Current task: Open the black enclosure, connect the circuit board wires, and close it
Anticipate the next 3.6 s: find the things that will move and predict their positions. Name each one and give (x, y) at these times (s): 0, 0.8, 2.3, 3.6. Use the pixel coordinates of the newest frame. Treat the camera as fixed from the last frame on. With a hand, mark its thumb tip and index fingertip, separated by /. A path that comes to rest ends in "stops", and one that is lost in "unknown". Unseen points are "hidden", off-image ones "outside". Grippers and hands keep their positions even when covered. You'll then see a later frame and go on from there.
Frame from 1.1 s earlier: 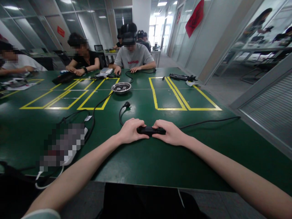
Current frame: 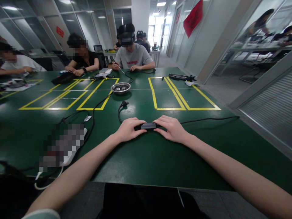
black enclosure cover: (149, 125) (150, 124) (152, 128) (185, 103)
black enclosure base: (149, 128) (150, 128) (152, 132) (185, 105)
circuit board with black power cord: (149, 127) (150, 126) (152, 130) (186, 104)
left hand: (146, 131)/(147, 124) (146, 133)/(149, 120) (149, 133)/(149, 127) (149, 135)/(155, 128)
right hand: (154, 129)/(151, 126) (153, 129)/(150, 124) (153, 135)/(151, 129) (184, 105)/(190, 106)

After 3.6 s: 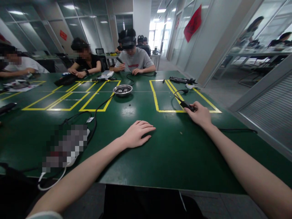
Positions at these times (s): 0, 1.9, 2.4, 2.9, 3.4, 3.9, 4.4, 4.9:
black enclosure cover: (186, 106) hidden hidden hidden (151, 139) (152, 126) (149, 125) (150, 123)
black enclosure base: (186, 108) (198, 109) (199, 109) (187, 110) (154, 153) (154, 147) (150, 140) (150, 140)
circuit board with black power cord: (187, 106) (203, 107) (207, 106) (192, 110) (153, 143) (156, 133) (148, 133) (149, 131)
left hand: (151, 137)/(156, 130) (149, 136)/(154, 132) (149, 136)/(153, 132) (150, 137)/(154, 133) (155, 152)/(150, 139) (151, 144)/(151, 129) (148, 139)/(147, 129) (144, 129)/(145, 126)
right hand: (185, 108)/(191, 108) (198, 108)/(204, 107) (201, 107)/(207, 105) (187, 112)/(191, 109) (155, 148)/(147, 143) (159, 138)/(159, 132) (153, 135)/(153, 135) (152, 131)/(154, 132)

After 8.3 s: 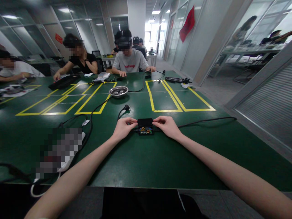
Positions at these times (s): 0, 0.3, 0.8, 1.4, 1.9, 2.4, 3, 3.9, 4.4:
black enclosure cover: (145, 123) (145, 123) (145, 124) (145, 129) (148, 129) (147, 133) (148, 135) (150, 132) (147, 131)
black enclosure base: (146, 133) (146, 133) (146, 133) (146, 133) (148, 132) (147, 136) (148, 138) (149, 136) (147, 134)
circuit board with black power cord: (146, 131) (146, 131) (146, 131) (146, 131) (148, 131) (147, 135) (148, 137) (150, 134) (147, 132)
left hand: (138, 124)/(138, 123) (137, 124)/(137, 123) (136, 125)/(137, 125) (136, 129)/(137, 130) (144, 132)/(141, 130) (146, 141)/(137, 134) (154, 145)/(144, 137) (144, 138)/(145, 134) (150, 137)/(145, 131)
right hand: (152, 123)/(152, 124) (152, 123)/(152, 124) (152, 122)/(155, 127) (152, 130)/(154, 131) (150, 132)/(151, 129) (151, 138)/(156, 135) (144, 139)/(149, 136) (148, 135)/(149, 132) (148, 135)/(147, 130)

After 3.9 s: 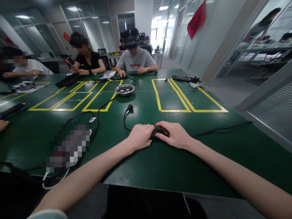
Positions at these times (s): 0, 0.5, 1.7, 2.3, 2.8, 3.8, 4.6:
black enclosure cover: (156, 132) (156, 130) (166, 122) (193, 106) (197, 105) hidden hidden
black enclosure base: (156, 136) (154, 134) (161, 126) (192, 108) (196, 107) (204, 110) hidden
circuit board with black power cord: (156, 134) (154, 132) (162, 125) (193, 107) (197, 106) (205, 107) hidden
left hand: (150, 137)/(151, 133) (157, 137)/(152, 131) (154, 134)/(157, 122) (152, 137)/(156, 132) (152, 139)/(156, 134) (152, 139)/(156, 134) (152, 140)/(155, 136)
right hand: (155, 134)/(156, 131) (155, 135)/(153, 130) (164, 125)/(169, 124) (191, 109)/(198, 109) (195, 108)/(201, 108) (208, 103)/(210, 102) unknown

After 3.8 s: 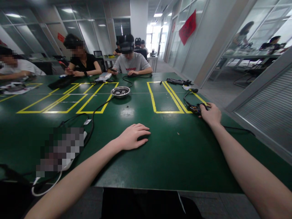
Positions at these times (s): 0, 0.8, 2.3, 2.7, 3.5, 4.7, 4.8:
black enclosure cover: hidden hidden (146, 127) (147, 125) (150, 122) stops
black enclosure base: (196, 111) hidden (148, 146) (149, 136) stops
circuit board with black power cord: (197, 109) hidden (149, 135) (147, 133) (148, 134) (148, 126) (148, 126)
left hand: (147, 140)/(151, 136) (148, 141)/(151, 137) (149, 143)/(147, 133) (149, 140)/(147, 130) (146, 137)/(146, 133) (140, 126)/(140, 127) (140, 126)/(141, 127)

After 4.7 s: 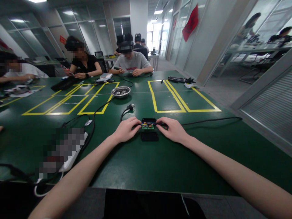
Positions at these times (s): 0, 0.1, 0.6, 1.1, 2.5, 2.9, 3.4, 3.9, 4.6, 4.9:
black enclosure cover: (149, 120) (149, 120) (149, 120) (149, 120) (147, 122) (147, 122) (147, 123) (148, 124) (147, 128) (148, 128)
circuit board with black power cord: (148, 126) (148, 126) (149, 135) (149, 131) stops
left hand: (140, 126)/(141, 127) (140, 127)/(141, 127) (141, 135)/(142, 136) (141, 132)/(142, 133) (141, 123)/(141, 122) (140, 123)/(141, 122) (140, 124)/(141, 124) (140, 124)/(141, 124) (139, 128)/(141, 129) (145, 131)/(144, 127)
right hand: (157, 126)/(155, 126) (158, 126)/(157, 126) (159, 133)/(157, 135) (159, 133)/(158, 133) (156, 123)/(156, 123) (156, 123)/(156, 124) (156, 123)/(157, 125) (156, 123)/(157, 125) (156, 127)/(158, 130) (153, 130)/(154, 126)

